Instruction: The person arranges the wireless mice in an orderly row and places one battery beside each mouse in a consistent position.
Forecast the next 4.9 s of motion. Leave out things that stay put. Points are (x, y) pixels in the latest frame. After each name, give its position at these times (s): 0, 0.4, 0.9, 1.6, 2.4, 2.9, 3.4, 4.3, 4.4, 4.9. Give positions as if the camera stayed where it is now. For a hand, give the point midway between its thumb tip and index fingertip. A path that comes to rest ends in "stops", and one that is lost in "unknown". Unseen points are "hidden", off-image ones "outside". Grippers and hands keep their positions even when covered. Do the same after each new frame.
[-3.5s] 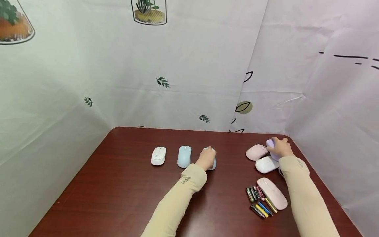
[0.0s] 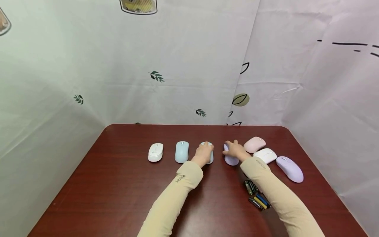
purple wireless mouse: (290, 169) (290, 169) (290, 169) (290, 169) (290, 169) (290, 169) (288, 167) (261, 151) (257, 151) (229, 154)
left hand: (209, 156) (209, 155) (206, 153) (170, 152) (151, 151) stops
right hand: (222, 148) (226, 143) (234, 143) (257, 148) (282, 166) (281, 165) (280, 160) (257, 142) (253, 141) (223, 145)

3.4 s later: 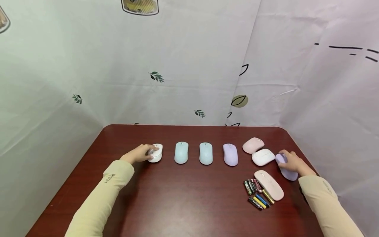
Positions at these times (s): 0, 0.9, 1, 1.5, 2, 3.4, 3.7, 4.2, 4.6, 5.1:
purple wireless mouse: (287, 167) (260, 152) (256, 152) (229, 154) (196, 162) (150, 186) stops
right hand: (278, 160) (257, 142) (252, 142) (223, 145) (186, 156) (138, 179) (137, 180) (139, 191) (138, 190) (147, 188)

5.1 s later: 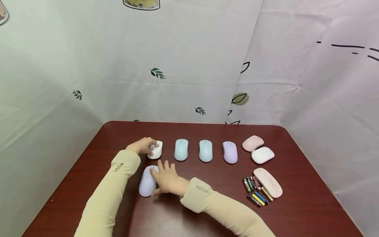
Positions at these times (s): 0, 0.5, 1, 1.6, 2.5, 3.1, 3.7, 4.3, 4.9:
flat pale pink mouse: (268, 182) (268, 182) (268, 182) (268, 182) (268, 182) (268, 182) (268, 183) (266, 179) (256, 174)
left hand: (151, 152) (152, 152) (151, 153) (151, 153) (151, 159) (154, 180) (152, 181) stops
right hand: (147, 185) (166, 174) (197, 167) (240, 173) (257, 179) (255, 180) (255, 180) (254, 174) (244, 167)

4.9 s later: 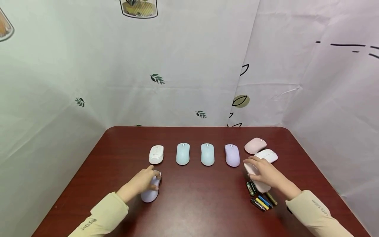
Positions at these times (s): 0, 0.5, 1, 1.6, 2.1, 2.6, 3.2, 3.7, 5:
flat pale pink mouse: (258, 177) (245, 186) (231, 187) (208, 181) (190, 174) (178, 180) (179, 183) stops
right hand: (246, 171) (232, 177) (218, 179) (196, 175) (178, 168) (167, 174) (170, 177) (169, 179) (166, 178)

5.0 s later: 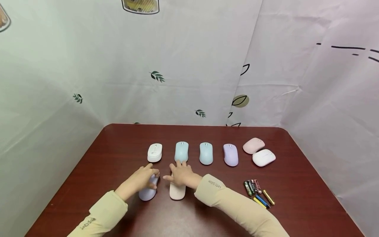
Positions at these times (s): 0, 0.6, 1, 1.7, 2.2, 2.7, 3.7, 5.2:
left hand: (153, 187) (153, 186) (152, 185) (164, 175) (182, 177) (181, 181) (181, 188) (181, 188)
right hand: (164, 177) (170, 182) (181, 179) (200, 174) (217, 162) (231, 152) (253, 140) (250, 140)

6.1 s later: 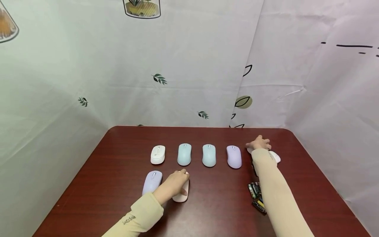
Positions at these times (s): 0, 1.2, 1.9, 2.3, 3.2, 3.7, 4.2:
rounded pink mouse: (256, 147) (250, 142) (233, 150) (225, 160) (213, 185) (211, 187) (209, 186)
right hand: (252, 143) (244, 137) (225, 146) (216, 157) (202, 185) (199, 188) (198, 186)

